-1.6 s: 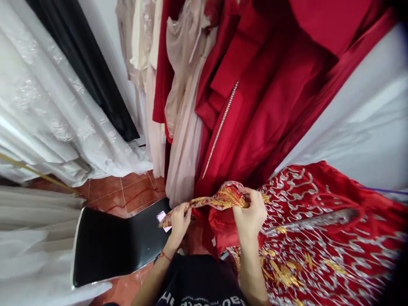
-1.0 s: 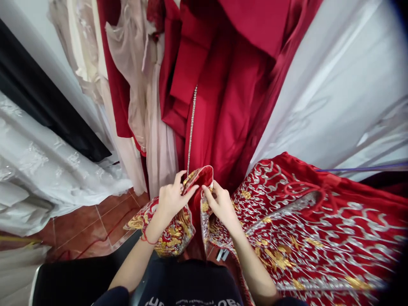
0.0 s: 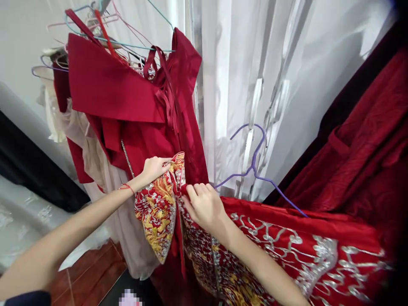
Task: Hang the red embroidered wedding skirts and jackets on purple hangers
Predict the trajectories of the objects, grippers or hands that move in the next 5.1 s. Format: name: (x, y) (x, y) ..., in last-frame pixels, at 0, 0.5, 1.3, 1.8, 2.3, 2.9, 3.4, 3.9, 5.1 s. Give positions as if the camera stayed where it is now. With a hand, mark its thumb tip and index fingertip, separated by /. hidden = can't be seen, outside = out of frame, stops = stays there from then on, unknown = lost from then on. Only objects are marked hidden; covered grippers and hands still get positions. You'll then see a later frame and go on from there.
red and gold embroidered jacket: (166, 208) (167, 223) (172, 218) (169, 205) (169, 214) (177, 226) (171, 232) (165, 231) (185, 238)
left hand: (170, 164)/(171, 160) (190, 171)/(192, 165) (214, 173)/(219, 171) (214, 158)/(209, 145) (189, 169)/(190, 158) (175, 173)/(166, 162) (163, 174)/(164, 173) (162, 192)/(154, 197) (218, 261)/(212, 259)
right hand: (183, 197)/(188, 194) (237, 208)/(231, 199) (227, 180)/(242, 188) (241, 194)/(252, 195) (256, 180)/(254, 185) (258, 177)/(251, 182) (261, 179)/(249, 178) (260, 181)/(248, 183) (281, 180)/(271, 178)

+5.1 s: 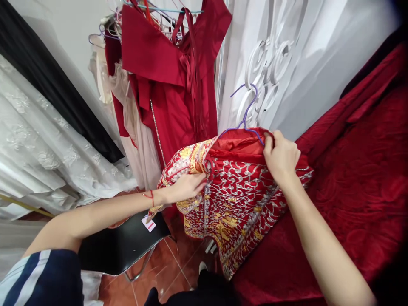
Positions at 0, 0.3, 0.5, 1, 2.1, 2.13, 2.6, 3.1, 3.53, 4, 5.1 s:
red and gold embroidered jacket: (188, 166) (181, 177) (179, 169) (199, 175) (173, 164) (172, 164) (179, 168) (190, 170) (239, 183) (221, 180) (226, 175)
left hand: (206, 181)/(204, 183) (185, 139)/(185, 140) (183, 129)/(182, 129) (211, 157)/(209, 151) (190, 142)/(178, 139) (189, 141)/(176, 139) (192, 145)/(176, 141) (199, 148)/(187, 146) (201, 148)/(194, 143) (202, 149)/(192, 146) (213, 125)/(205, 134)
right hand: (267, 134)/(265, 138) (287, 131)/(283, 134) (300, 131)/(297, 132) (313, 132)/(306, 134) (264, 177)/(263, 179) (263, 178)/(262, 180) (301, 182)/(298, 178) (305, 199)/(306, 198) (249, 202)/(237, 192) (211, 181)/(205, 178) (267, 151)/(279, 169)

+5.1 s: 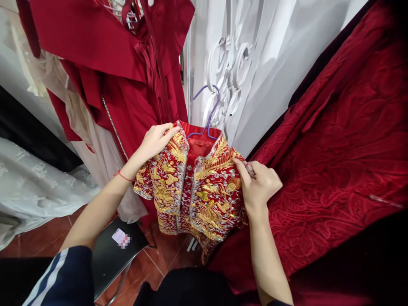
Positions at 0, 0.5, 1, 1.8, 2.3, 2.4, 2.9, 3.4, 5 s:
left hand: (178, 129)/(171, 139) (158, 195)/(158, 193) (167, 210)/(168, 209) (181, 263)/(180, 255) (184, 249)/(180, 254) (185, 249)/(180, 254) (187, 252)/(185, 246) (182, 254)/(182, 256) (188, 261)/(186, 259)
right hand: (233, 159)/(244, 175) (188, 234)/(190, 237) (196, 225)/(194, 224) (191, 241)/(190, 247) (190, 255)/(196, 263) (191, 254)/(196, 263) (193, 256)/(196, 259) (189, 255)/(196, 241) unknown

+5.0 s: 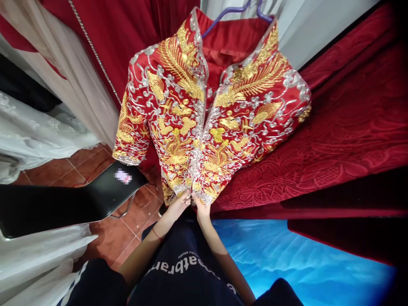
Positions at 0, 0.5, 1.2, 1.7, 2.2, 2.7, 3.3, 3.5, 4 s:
left hand: (190, 191)/(188, 190) (187, 190)/(185, 194) (182, 190)/(178, 193) (177, 197)/(174, 203) (171, 197)/(169, 202) (178, 194)/(177, 194) (181, 179)/(179, 184) (180, 179)/(178, 179) (178, 170)/(175, 174)

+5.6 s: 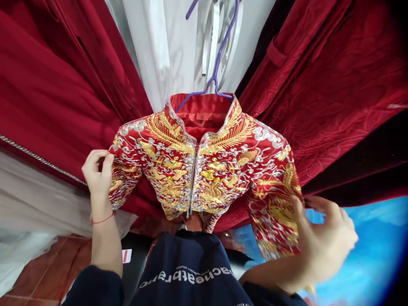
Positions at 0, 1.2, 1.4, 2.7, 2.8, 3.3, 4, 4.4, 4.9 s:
left hand: (113, 152)/(113, 152) (146, 128)/(140, 122) (143, 128)/(135, 119) (179, 143)/(162, 113) (189, 151)/(166, 116) (192, 151)/(169, 117) (196, 130)/(176, 95) (191, 121)/(178, 117) (196, 144)/(176, 111)
right hand: (294, 195)/(300, 192) (255, 124)/(255, 131) (256, 119)/(254, 131) (237, 143)/(265, 118) (226, 145)/(252, 122) (221, 151)/(227, 136) (201, 145)/(200, 148) (198, 163)/(196, 168) (199, 181)/(197, 183)

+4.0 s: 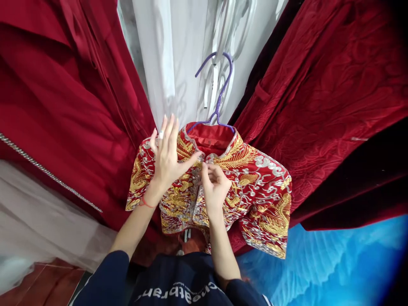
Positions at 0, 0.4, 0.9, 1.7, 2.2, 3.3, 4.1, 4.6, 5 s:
red and gold embroidered jacket: (201, 183) (203, 181) (204, 182) (202, 182) (199, 182) (202, 176) (210, 187) (202, 183) (201, 179)
left hand: (199, 152)/(183, 123) (194, 144)/(182, 140) (198, 164)/(181, 136) (194, 213)/(185, 215) (193, 231)/(186, 232) (147, 240)/(144, 248) (165, 154)/(144, 139) (139, 140)/(141, 144) unknown
right hand: (203, 165)/(201, 168) (199, 182)/(198, 187) (200, 200)/(198, 202) (190, 232)/(190, 240) unknown

